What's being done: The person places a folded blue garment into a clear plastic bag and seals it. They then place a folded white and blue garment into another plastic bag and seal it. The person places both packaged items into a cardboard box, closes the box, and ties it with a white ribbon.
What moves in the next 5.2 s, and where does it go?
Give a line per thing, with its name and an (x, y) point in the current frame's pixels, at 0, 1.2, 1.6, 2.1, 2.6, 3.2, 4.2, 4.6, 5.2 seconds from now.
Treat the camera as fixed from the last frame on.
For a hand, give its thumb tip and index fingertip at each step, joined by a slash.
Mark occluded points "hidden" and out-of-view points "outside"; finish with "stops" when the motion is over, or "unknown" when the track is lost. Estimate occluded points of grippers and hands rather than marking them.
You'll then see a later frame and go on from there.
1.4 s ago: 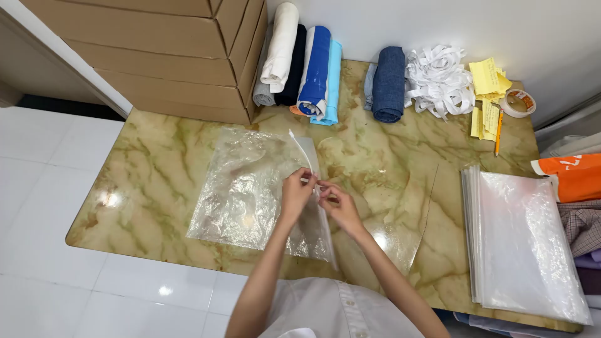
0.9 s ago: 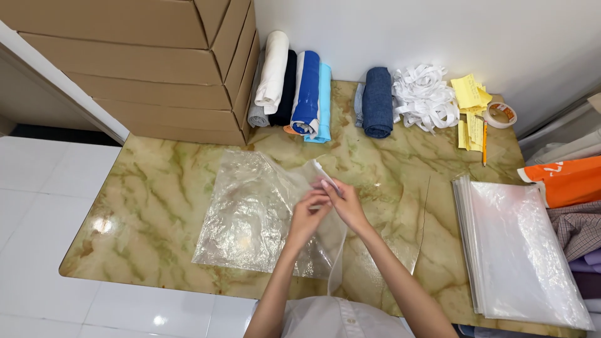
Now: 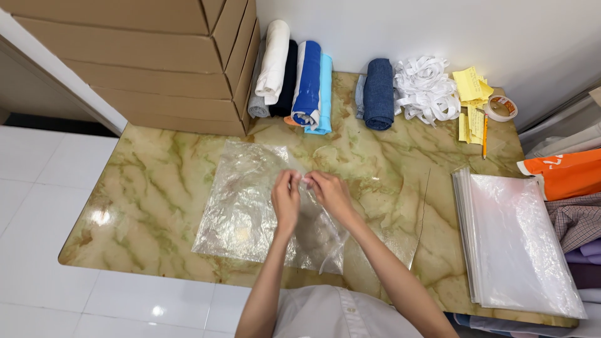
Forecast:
clear plastic zip bag: (266, 207) (289, 181) (270, 185) (256, 191) (252, 196) (252, 195) (252, 200) (251, 201) (256, 202)
rolled blue denim garment: (378, 93) (378, 93) (378, 93) (378, 93) (378, 93) (372, 107) (355, 179) (363, 179) (357, 184)
left hand: (297, 174)/(300, 179) (304, 193)/(286, 168) (267, 200)/(256, 167) (314, 171)/(310, 173) (308, 176)/(306, 181) (308, 176)/(303, 179) (305, 198)/(306, 198) (307, 201)/(307, 200) (313, 200)/(309, 203)
right hand: (305, 181)/(306, 184) (387, 200)/(385, 204) (344, 200)/(346, 191) (327, 203)/(321, 192) (367, 138)/(377, 112) (370, 149)/(374, 126) (365, 201)/(340, 171) (351, 163)/(376, 166) (347, 175)/(366, 186)

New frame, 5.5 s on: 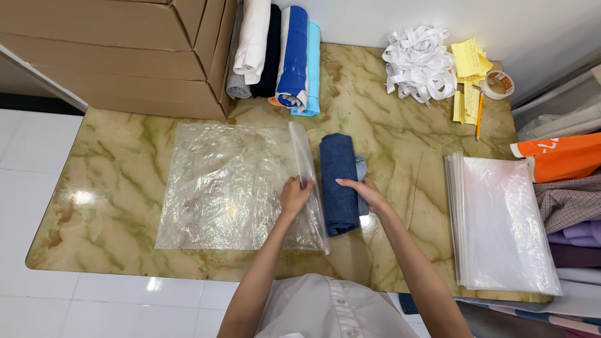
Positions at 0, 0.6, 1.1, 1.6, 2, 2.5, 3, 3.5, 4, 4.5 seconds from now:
clear plastic zip bag: (242, 188) (256, 185) (255, 187) (260, 185) (257, 182) (261, 176) (258, 176) (260, 174) (260, 172) (269, 177)
rolled blue denim garment: (340, 184) (391, 186) (354, 209) (318, 178) (319, 185) (294, 174) (287, 175) (294, 164) (289, 167) (285, 167)
left hand: (315, 181)/(308, 189) (341, 192)/(330, 193) (325, 184)/(323, 195) (341, 190)/(336, 190) (337, 196)/(335, 208) (342, 194)/(343, 205) (331, 179)/(331, 193) (314, 210)/(314, 195) (321, 169)/(322, 154) (303, 168)/(310, 160)
right hand: (328, 179)/(345, 177) (391, 179)/(376, 185) (344, 208)/(355, 192) (315, 173)/(319, 173) (324, 181)/(335, 177) (304, 172)/(310, 167) (306, 187)/(298, 175) (308, 169)/(300, 173) (322, 210)/(335, 209) (335, 231)/(339, 229)

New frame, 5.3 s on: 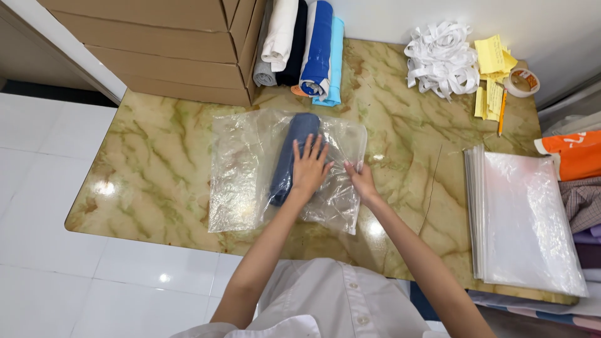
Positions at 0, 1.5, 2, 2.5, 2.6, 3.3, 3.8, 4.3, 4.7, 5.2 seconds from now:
clear plastic zip bag: (287, 171) (274, 175) (272, 170) (275, 172) (274, 171) (300, 151) (340, 124) (374, 123) (354, 128) (320, 161)
rolled blue denim garment: (294, 159) (264, 167) (252, 163) (266, 165) (266, 164) (263, 162) (322, 174) (320, 177) (283, 170) (254, 160)
left hand: (335, 161)/(329, 146) (308, 148)/(304, 136) (270, 133)/(282, 130) (331, 179)/(323, 164) (326, 179)/(319, 164) (296, 143)/(299, 136) (290, 156)/(307, 168) (298, 162)/(320, 165) (268, 157)/(282, 161) (252, 153)/(238, 149)
right hand: (344, 160)/(344, 166) (335, 178)/(338, 186) (335, 180)/(337, 186) (345, 178)/(345, 185) (344, 179)/(343, 184) (333, 112)/(332, 117) (360, 56)/(364, 71) (444, 39)/(436, 77) (428, 62)/(429, 90) (394, 150)/(402, 136)

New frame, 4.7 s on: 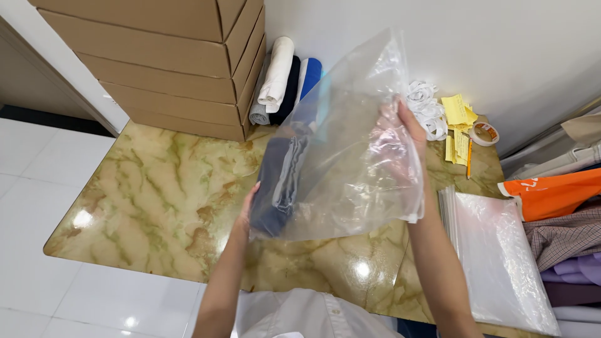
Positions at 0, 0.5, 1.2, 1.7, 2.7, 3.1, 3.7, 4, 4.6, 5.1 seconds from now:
clear plastic zip bag: (343, 155) (312, 185) (299, 193) (302, 196) (297, 193) (294, 194) (294, 188) (303, 203) (299, 203) (338, 200)
rolled blue denim garment: (279, 186) (253, 179) (255, 184) (257, 185) (257, 185) (257, 185) (257, 185) (256, 184) (254, 185) (318, 194)
left hand: (263, 180)/(276, 185) (249, 175)/(235, 172) (305, 212)/(298, 193) (306, 218)/(304, 204) (359, 222)/(358, 236) (342, 223)/(338, 232) (305, 202)/(326, 215) (282, 223)/(286, 225) (276, 234)/(275, 235) (274, 178)/(281, 178)
right hand: (400, 102)/(402, 123) (377, 177)/(384, 166) (359, 243)/(364, 246) (367, 258)/(368, 265) (361, 220)/(359, 231) (378, 179)/(375, 187) (373, 173)/(382, 168) (376, 182)/(385, 175) (316, 156)/(323, 166) (404, 147)/(398, 159)

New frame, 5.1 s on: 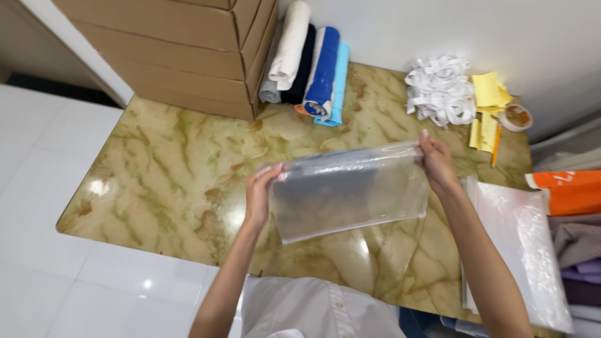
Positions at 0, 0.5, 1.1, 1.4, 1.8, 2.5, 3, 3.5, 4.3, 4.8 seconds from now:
clear plastic zip bag: (347, 190) (354, 193) (355, 193) (375, 151) (355, 197) (353, 207) (354, 209) (359, 205) (355, 205) (353, 205)
rolled blue denim garment: (327, 186) (349, 189) (346, 192) (366, 138) (355, 185) (355, 202) (355, 204) (361, 200) (359, 198) (355, 201)
left hand: (280, 166)/(287, 166) (306, 143)/(305, 149) (300, 138)/(297, 146) (314, 122)/(310, 129) (290, 221)/(292, 216) (305, 199)/(298, 202) (303, 186)/(300, 191) (343, 177)/(337, 155) (359, 205)/(363, 185) (325, 221)/(334, 206)
right hand: (423, 133)/(416, 145) (425, 184)/(427, 188) (424, 163)/(423, 170) (449, 151)/(450, 150) (412, 238)/(420, 227) (400, 233)/(409, 235) (398, 224)/(404, 229) (380, 197)/(403, 177) (354, 203)/(360, 184) (375, 236)/(371, 217)

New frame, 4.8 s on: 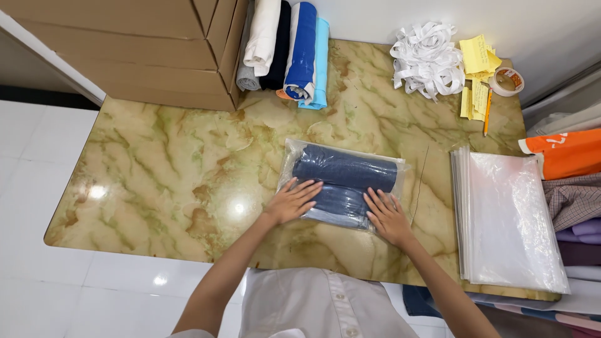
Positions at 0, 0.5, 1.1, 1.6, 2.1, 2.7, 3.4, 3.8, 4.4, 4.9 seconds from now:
clear plastic zip bag: (342, 186) (343, 189) (342, 188) (342, 189) (326, 186) (218, 175) (188, 175) (174, 171) stops
rolled blue denim garment: (343, 181) (345, 185) (345, 182) (342, 182) (327, 181) (216, 171) (185, 170) (177, 164) stops
left hand: (315, 205)/(323, 189) (285, 202)/(291, 189) (292, 185)/(286, 182) (291, 191)/(286, 190) (273, 187)/(269, 184) (163, 176)/(157, 174) (175, 154)/(171, 146) (262, 149)/(265, 147) (350, 161)/(353, 162) (391, 173)/(392, 174)
right hand: (367, 215)/(362, 196) (387, 221)/(385, 208) (380, 195)/(387, 190) (383, 196)/(385, 188) (368, 194)/(370, 186) (253, 183)/(266, 174) (282, 167)/(286, 162) (389, 191)/(394, 187) (465, 233)/(473, 231) (462, 231)/(474, 232)

